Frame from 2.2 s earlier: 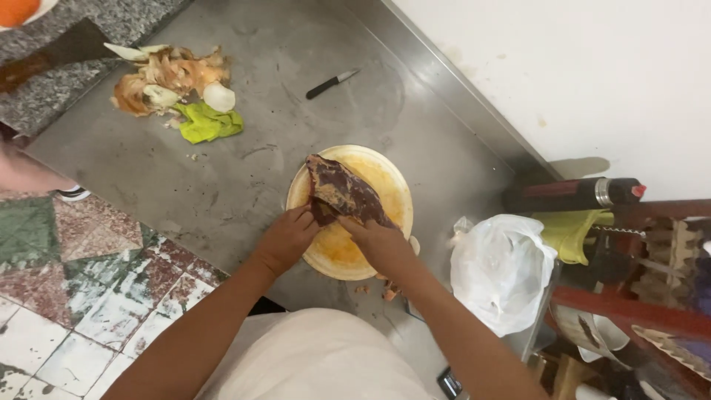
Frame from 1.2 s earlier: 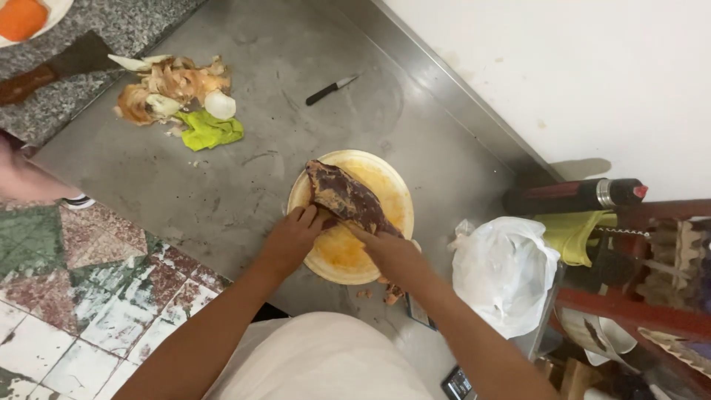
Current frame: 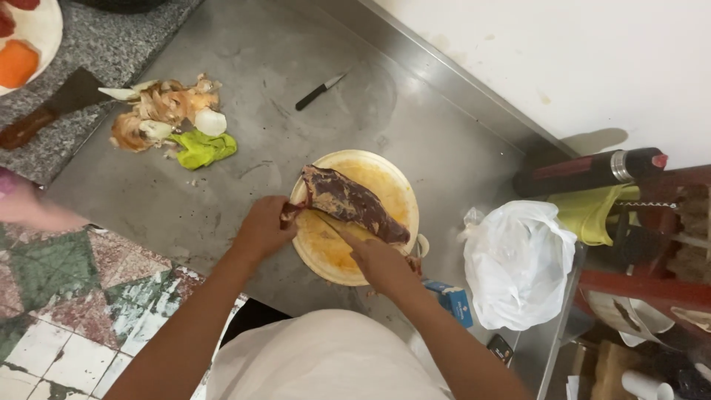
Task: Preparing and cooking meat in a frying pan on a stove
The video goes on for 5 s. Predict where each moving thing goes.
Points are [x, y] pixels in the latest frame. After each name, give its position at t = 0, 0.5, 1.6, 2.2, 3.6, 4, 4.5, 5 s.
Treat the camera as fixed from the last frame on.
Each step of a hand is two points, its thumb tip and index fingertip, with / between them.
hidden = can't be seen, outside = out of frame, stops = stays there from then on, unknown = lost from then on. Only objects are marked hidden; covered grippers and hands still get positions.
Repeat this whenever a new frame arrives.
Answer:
large cut of raw beef: [351, 203] [354, 207] [368, 211] [366, 205] [340, 173] stops
large kitchen knife: [330, 226] [321, 226] [386, 287] [361, 277] [389, 225] [391, 217] [378, 232] [385, 279]
small fatty beef trimming: [289, 211] [267, 218] [253, 208] stops
left hand: [294, 223]/[290, 207] [280, 210]/[276, 211] [335, 215]/[358, 185] [366, 181]/[355, 193] [378, 207]/[386, 193] [380, 209]/[389, 191] [382, 205]/[391, 190] [393, 219]/[392, 217]
right hand: [351, 255]/[337, 228] [337, 255]/[325, 232] [379, 312]/[386, 287] [354, 305]/[367, 284] [365, 253]/[388, 233] [367, 242]/[389, 226] [357, 257]/[378, 240] [361, 302]/[381, 286]

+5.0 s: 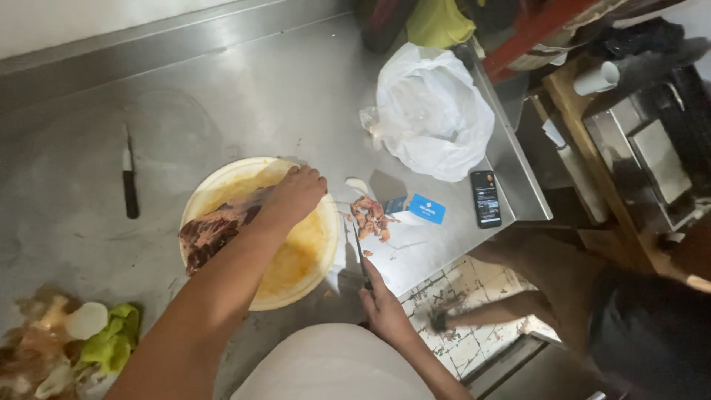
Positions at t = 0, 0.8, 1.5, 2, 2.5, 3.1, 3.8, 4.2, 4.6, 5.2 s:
large cut of raw beef: [235, 220] [247, 229] [274, 227] [282, 197] [282, 192] [284, 190] [285, 184] [284, 181] stops
large kitchen knife: [360, 251] [359, 273] [343, 308] [324, 275] [279, 271] [283, 269] [330, 243] [334, 247] [313, 240] [305, 237]
left hand: [319, 191]/[317, 190] [302, 259]/[278, 241] [279, 207]/[281, 207] [275, 264]/[257, 268] [261, 272]/[257, 277] [265, 266]/[263, 262] [291, 232]/[279, 220] [284, 230]/[274, 227] [278, 230]/[266, 216] [290, 240]/[263, 218]
right hand: [362, 289]/[364, 258] [365, 298]/[355, 275] [346, 323]/[332, 298] [350, 299]/[338, 283] [296, 287]/[278, 265] [305, 289]/[289, 267] [350, 271]/[343, 253] [348, 270]/[339, 246] [338, 268]/[321, 248] [326, 259]/[311, 244]

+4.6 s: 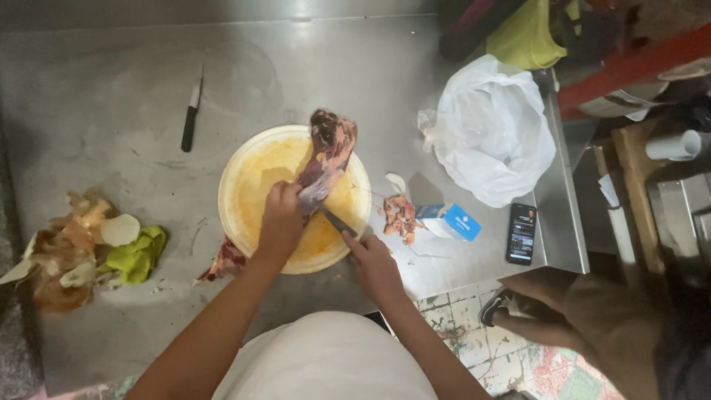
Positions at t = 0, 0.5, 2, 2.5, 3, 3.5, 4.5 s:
large kitchen knife: [339, 223] [332, 217] [315, 168] [324, 161] [490, 62] [343, 196] [323, 193]
left hand: [310, 203]/[302, 187] [318, 216]/[299, 187] [314, 212]/[303, 189] [315, 213]/[303, 190] [313, 215]/[302, 190] [314, 208]/[312, 195] [294, 225]/[289, 219]
right hand: [354, 257]/[344, 233] [345, 245]/[337, 226] [341, 199]/[332, 184] [349, 189]/[339, 174] [484, 112]/[489, 82] [359, 226]/[352, 199] [344, 217]/[333, 194]

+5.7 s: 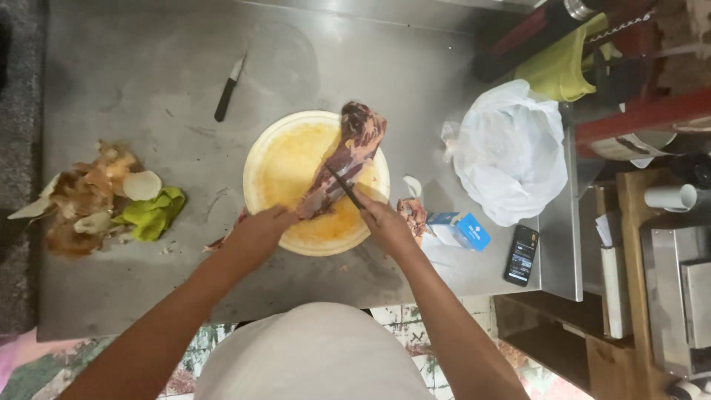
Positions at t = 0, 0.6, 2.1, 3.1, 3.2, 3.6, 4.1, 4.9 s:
large kitchen knife: [347, 189] [352, 204] [320, 198] [358, 199] [357, 199] [364, 199] [366, 199] [359, 188]
left hand: [286, 229]/[296, 222] [324, 201]/[316, 197] [305, 210]/[310, 207] [276, 197]/[278, 193] [273, 195]/[271, 192] [332, 196]/[347, 157] [337, 158]/[353, 155] [342, 151]/[338, 158]
right hand: [363, 215]/[357, 190] [362, 228]/[359, 203] [333, 226]/[327, 200] [377, 221]/[368, 201] [377, 219]/[367, 199] [382, 218]/[373, 199] [385, 216]/[373, 199] [374, 198]/[362, 184]

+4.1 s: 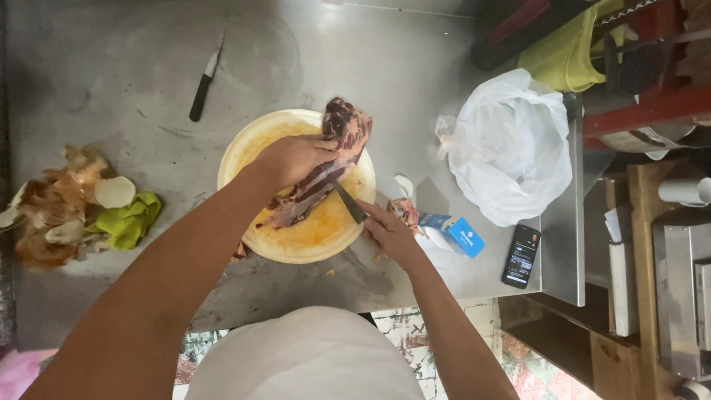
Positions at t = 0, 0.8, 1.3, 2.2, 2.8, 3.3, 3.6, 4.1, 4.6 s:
large kitchen knife: [349, 203] [341, 191] [321, 208] [309, 228] [317, 218] [327, 177] [329, 173] [340, 175] [353, 169]
left hand: [318, 159]/[336, 155] [326, 150]/[322, 157] [338, 149]/[331, 158] [335, 153]/[331, 162] [301, 196]/[295, 193] [312, 196]/[310, 190] [310, 203]/[305, 200] [307, 205]/[299, 205] [304, 203]/[300, 202]
right hand: [369, 222]/[356, 204] [357, 203]/[345, 188] [332, 216]/[321, 200] [325, 241]/[313, 222] [327, 245]/[314, 223] [343, 213]/[334, 192] [349, 206]/[341, 188] [349, 205]/[342, 188] [364, 200]/[360, 179]

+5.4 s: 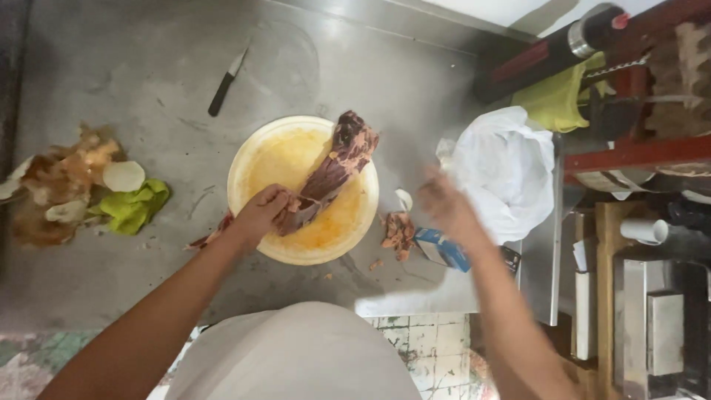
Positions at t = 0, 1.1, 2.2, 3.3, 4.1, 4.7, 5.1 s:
large cut of raw beef: [334, 170] [329, 174] [328, 176] [328, 172] [321, 180] [320, 179] [312, 187]
large kitchen knife: [428, 180] [308, 207] [296, 244] [280, 232] [291, 271] [268, 240] [279, 260]
left hand: [286, 195]/[292, 200] [266, 227]/[267, 222] [272, 234]/[264, 238] [266, 235]/[258, 238] [252, 236]/[240, 240] [247, 241]/[232, 248] [237, 248]/[222, 256]
right hand: [431, 184]/[422, 175] [326, 238]/[316, 212] [320, 269]/[305, 241] [304, 255]/[286, 234] [315, 288]/[297, 266] [289, 267]/[274, 242] [301, 284]/[284, 258]

